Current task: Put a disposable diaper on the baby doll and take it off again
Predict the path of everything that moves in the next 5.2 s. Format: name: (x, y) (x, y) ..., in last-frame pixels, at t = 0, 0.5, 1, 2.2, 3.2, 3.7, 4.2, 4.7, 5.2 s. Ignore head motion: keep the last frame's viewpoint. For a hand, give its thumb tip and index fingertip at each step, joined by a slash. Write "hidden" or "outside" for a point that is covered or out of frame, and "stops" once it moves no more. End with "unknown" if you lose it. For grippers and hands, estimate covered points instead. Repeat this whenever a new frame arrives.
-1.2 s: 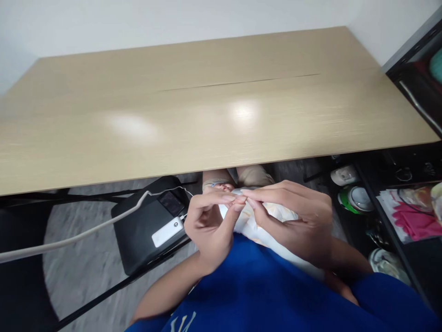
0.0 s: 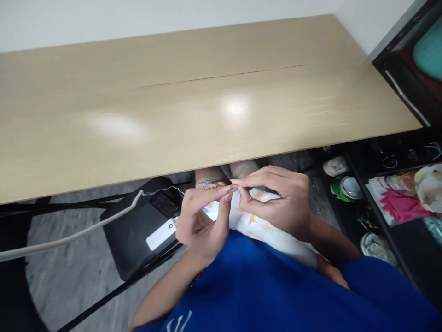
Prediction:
left hand: (230, 193)/(225, 189) (227, 196)/(228, 199) (220, 206)/(211, 196) (227, 197)/(228, 195) (219, 199)/(213, 194) (242, 211)/(226, 200) (267, 223)/(257, 218) (238, 218)/(230, 220) (250, 198)/(250, 200)
right hand: (242, 186)/(231, 190) (238, 190)/(228, 187) (230, 197)/(224, 195) (239, 189)/(232, 189) (230, 193)/(227, 189) (240, 213)/(239, 209) (250, 224)/(251, 204) (219, 221)/(230, 219) (228, 216)/(225, 211)

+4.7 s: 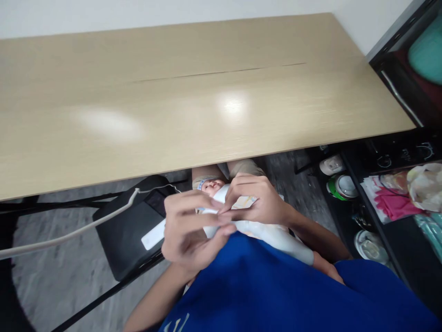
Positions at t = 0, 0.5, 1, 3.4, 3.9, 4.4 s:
left hand: (235, 218)/(226, 220) (247, 198)/(247, 199) (177, 221)/(177, 230) unknown
right hand: (215, 221)/(226, 219) (225, 215)/(222, 211) (221, 227)/(233, 223) (268, 183)/(263, 189) stops

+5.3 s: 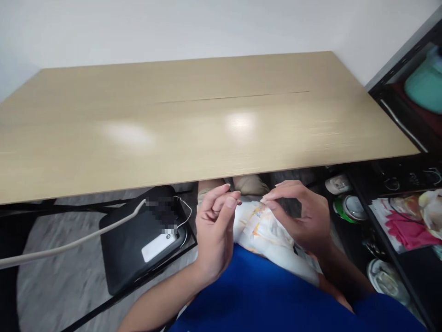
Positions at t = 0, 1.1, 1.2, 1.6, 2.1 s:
left hand: (233, 198)/(225, 188) (254, 203)/(251, 196) (253, 205)/(252, 199) (246, 224)/(240, 217) (259, 221)/(261, 216)
right hand: (268, 201)/(268, 200) (261, 201)/(260, 196) (260, 203)/(257, 201) (275, 197)/(274, 203) (261, 203)/(262, 207)

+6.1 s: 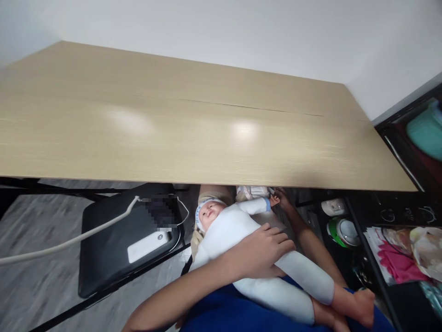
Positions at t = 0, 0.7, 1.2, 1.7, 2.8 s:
baby doll in white outfit: (245, 242) (249, 246) (250, 259) (253, 174) (246, 109)
left hand: (288, 273)/(289, 253) (221, 242)/(218, 230) (204, 268)/(202, 246) (222, 163)/(220, 153) (217, 100)/(210, 90)
right hand: (269, 183)/(270, 179) (251, 213)/(244, 209) (268, 208)/(253, 191) (278, 159)/(279, 157) (268, 108)/(272, 104)

